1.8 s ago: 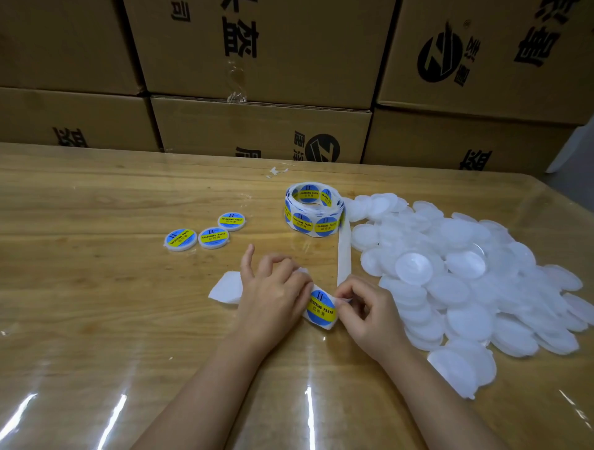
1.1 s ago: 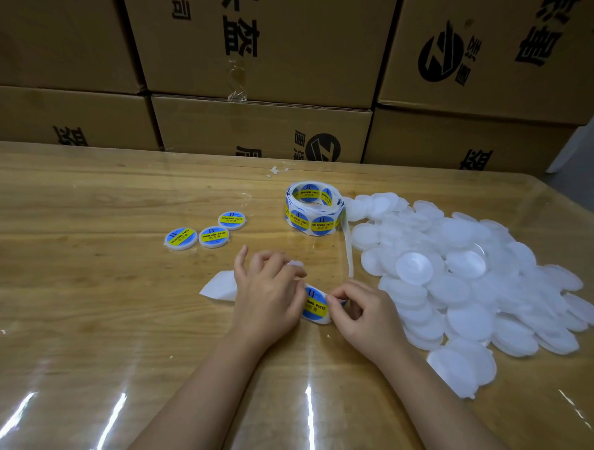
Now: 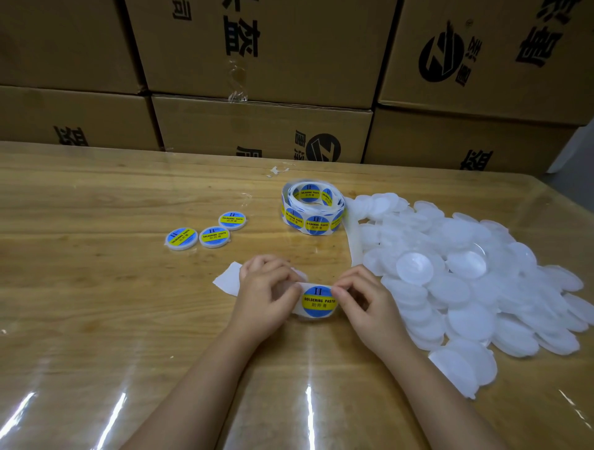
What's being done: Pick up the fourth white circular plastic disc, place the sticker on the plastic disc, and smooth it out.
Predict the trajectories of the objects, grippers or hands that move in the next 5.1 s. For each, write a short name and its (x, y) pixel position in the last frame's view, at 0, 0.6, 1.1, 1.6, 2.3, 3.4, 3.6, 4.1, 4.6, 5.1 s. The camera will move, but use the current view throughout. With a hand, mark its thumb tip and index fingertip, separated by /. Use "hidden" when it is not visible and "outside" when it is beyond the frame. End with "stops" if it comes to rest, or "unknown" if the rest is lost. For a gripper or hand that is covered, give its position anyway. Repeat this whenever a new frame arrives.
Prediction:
white plastic disc: (296, 278) (303, 287) (303, 283) (297, 277) (263, 248) (328, 279) stops
round blue and yellow sticker: (318, 302) hidden hidden hidden (334, 276) (333, 278) (331, 280) stops
white backing strip of sticker roll: (301, 301) (311, 300) (314, 297) (313, 293) (297, 280) (262, 280) stops
left hand: (300, 281)/(298, 287) (306, 294)/(310, 296) (312, 289)/(313, 290) (304, 282)/(305, 284) (278, 262)/(270, 244) (320, 280)/(322, 269) (319, 280)/(321, 268) (319, 280)/(321, 269) (320, 282)/(323, 271) (326, 287)/(327, 273)
right hand: (332, 288)/(332, 296) (325, 300)/(320, 297) (326, 297)/(319, 294) (326, 301)/(323, 300) (351, 274)/(351, 272) (345, 273)/(346, 271) (344, 274)/(345, 272) stops

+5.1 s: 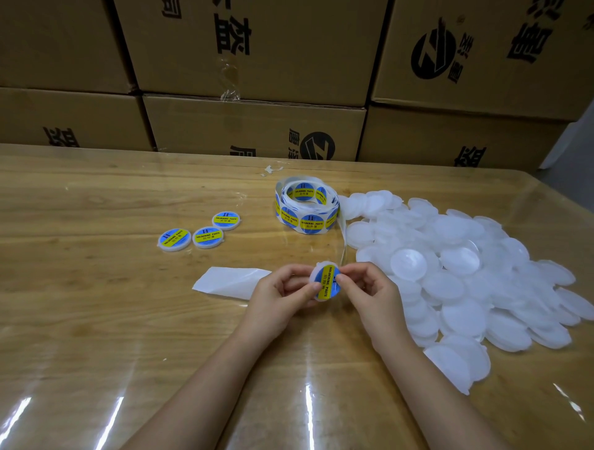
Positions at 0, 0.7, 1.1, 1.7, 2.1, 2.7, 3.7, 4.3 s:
left hand: (320, 285)/(321, 272) (322, 294)/(316, 292) (308, 274)/(312, 278) (305, 270)/(312, 276) (306, 272)/(313, 279) (310, 278)/(313, 286) (315, 291)/(323, 276) (316, 287)/(321, 282)
right hand: (336, 276)/(338, 273) (330, 280)/(335, 278) (319, 288)/(326, 263) (320, 287)/(322, 267) (332, 277)/(324, 269) (306, 303)/(327, 272) (337, 275)/(339, 273) (316, 291)/(335, 265)

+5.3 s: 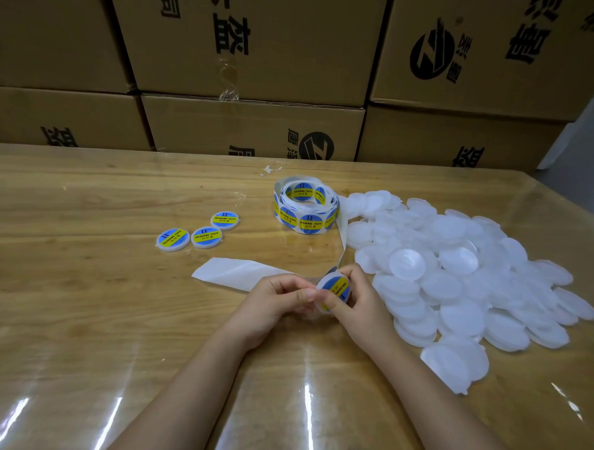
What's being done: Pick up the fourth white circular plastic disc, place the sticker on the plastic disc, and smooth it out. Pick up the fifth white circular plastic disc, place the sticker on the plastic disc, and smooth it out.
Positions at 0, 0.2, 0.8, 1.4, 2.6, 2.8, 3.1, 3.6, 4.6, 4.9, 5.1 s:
white plastic disc: (333, 291) (330, 294) (324, 282) (320, 288) (309, 294) (321, 295) (328, 297) (318, 279) (200, 247) (204, 244) (205, 239)
round blue and yellow sticker: (335, 291) (330, 295) (324, 282) (320, 288) (309, 294) (321, 295) (328, 297) (318, 279) (200, 246) (204, 244) (205, 239)
left hand: (318, 294)/(322, 296) (315, 294)/(321, 296) (322, 295)/(317, 259) (310, 286)/(319, 267) (311, 278)/(313, 275) (320, 295)/(316, 277) (318, 296)/(319, 279) (324, 300)/(317, 258) (206, 255)/(185, 256) (206, 258)/(196, 257) (215, 256)/(206, 256)
right hand: (316, 290)/(330, 285) (330, 276)/(331, 289) (325, 280)/(321, 271) (321, 291)/(317, 267) (313, 297)/(312, 278) (328, 282)/(318, 275) (336, 272)/(319, 273) (332, 276)/(331, 271) (335, 270)/(320, 268) stops

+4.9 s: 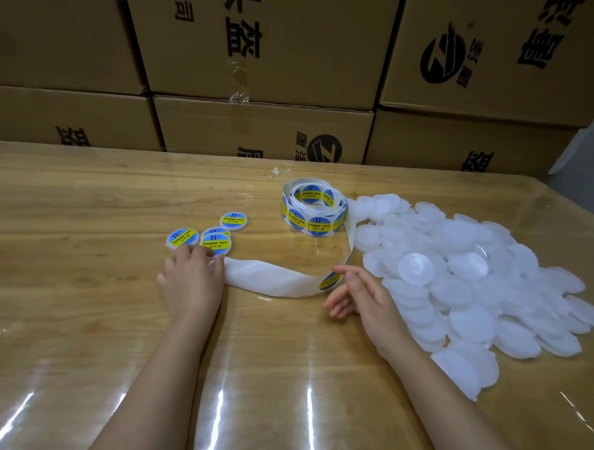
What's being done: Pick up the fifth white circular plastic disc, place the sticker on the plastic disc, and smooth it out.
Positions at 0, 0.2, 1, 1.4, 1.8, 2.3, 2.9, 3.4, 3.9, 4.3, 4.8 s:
white plastic disc: (214, 244) (215, 239) (215, 232) stops
white plastic disc: hidden hidden (379, 262) (379, 262) (379, 262) (380, 262) (372, 262) (331, 285) (324, 311) (309, 307) (298, 299)
round blue and yellow sticker: (214, 244) (215, 239) (215, 231) stops
round blue and yellow sticker: (329, 280) (329, 280) (329, 280) (329, 280) (328, 279) (333, 285) (327, 283) (332, 286) (337, 290) (333, 302) (329, 302)
white backing strip of sticker roll: (278, 280) (278, 280) (278, 280) (258, 278) (317, 290) (327, 296) (319, 296) (313, 309) (299, 303) (301, 297) (314, 304)
shiny white plastic disc: (416, 268) (416, 268) (416, 268) (416, 268) (416, 268) (412, 268) (450, 302) stops
left hand: (216, 258)/(205, 257) (224, 256)/(216, 256) (233, 247)/(230, 238) (317, 291)/(320, 270) (305, 289)/(313, 265) (311, 297)/(319, 294) (309, 294)/(317, 291) (318, 286)/(316, 300) (321, 302)/(317, 308) (306, 293)/(300, 304) (296, 287)/(294, 296)
right hand: (345, 272)/(329, 270) (345, 272)/(329, 271) (343, 274)/(327, 270) (337, 277)/(323, 270) (356, 289)/(357, 273) (383, 299)/(369, 278) (371, 277)/(363, 258) (327, 295)/(316, 278) (358, 292)/(337, 252) (354, 299)/(340, 283) (345, 282)/(342, 288)

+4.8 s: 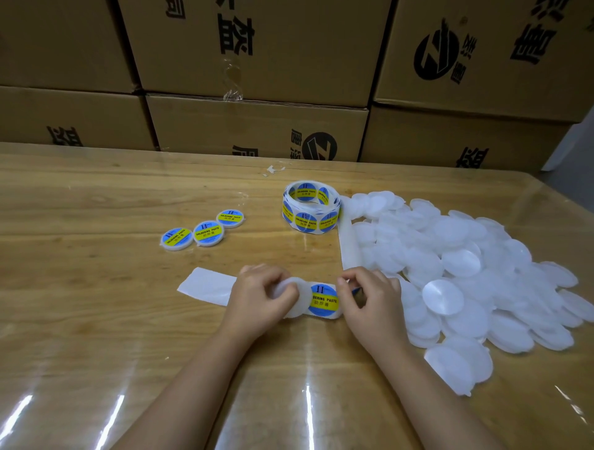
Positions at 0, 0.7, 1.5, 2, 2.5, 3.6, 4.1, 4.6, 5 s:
white plastic disc: (291, 297) (288, 256) (303, 275) (306, 280) (308, 281) (278, 256) (298, 244) (320, 268) (320, 268)
round blue and yellow sticker: (323, 300) (314, 302) (314, 301) (316, 299) (313, 300) (316, 280) (346, 258) (341, 260) (329, 269)
white backing strip of sticker roll: (303, 302) (286, 295) (294, 306) (295, 309) (296, 311) (291, 283) (240, 292) stops
left hand: (291, 285)/(288, 294) (280, 256)/(284, 257) (297, 278)/(297, 292) (304, 282)/(303, 294) (305, 287)/(308, 292) (278, 268)/(280, 267) (289, 257)/(272, 229) (311, 277)/(307, 255) (310, 276)/(308, 256)
right hand: (339, 280)/(337, 286) (330, 290)/(337, 302) (334, 281)/(328, 291) (324, 291)/(318, 283) (328, 292)/(313, 286) (332, 285)/(328, 283) (360, 264)/(359, 258) (354, 265)/(352, 260) (343, 271)/(343, 264)

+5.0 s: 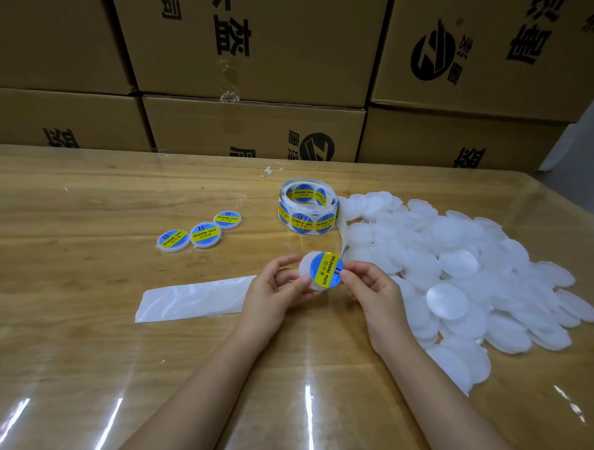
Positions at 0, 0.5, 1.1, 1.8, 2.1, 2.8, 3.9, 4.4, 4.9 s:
white plastic disc: (316, 270) (319, 273) (319, 272) (320, 273) (320, 274) (322, 275) (321, 284) (324, 301) (316, 289)
round blue and yellow sticker: (327, 270) (324, 272) (323, 273) (322, 274) (323, 275) (325, 276) (321, 284) (324, 301) (316, 289)
left hand: (308, 278)/(305, 257) (311, 280)/(309, 259) (311, 281)/(309, 260) (312, 282)/(309, 261) (314, 283)/(311, 261) (317, 285)/(316, 263) (304, 273)/(313, 270) (316, 285)/(322, 294) (305, 271)/(314, 282)
right hand: (341, 272)/(341, 265) (338, 273)/(339, 267) (336, 274)/(337, 267) (334, 275)/(335, 270) (333, 275)/(335, 269) (333, 276)/(341, 271) (338, 281)/(332, 279) (323, 288)/(321, 284) (314, 299)/(313, 279)

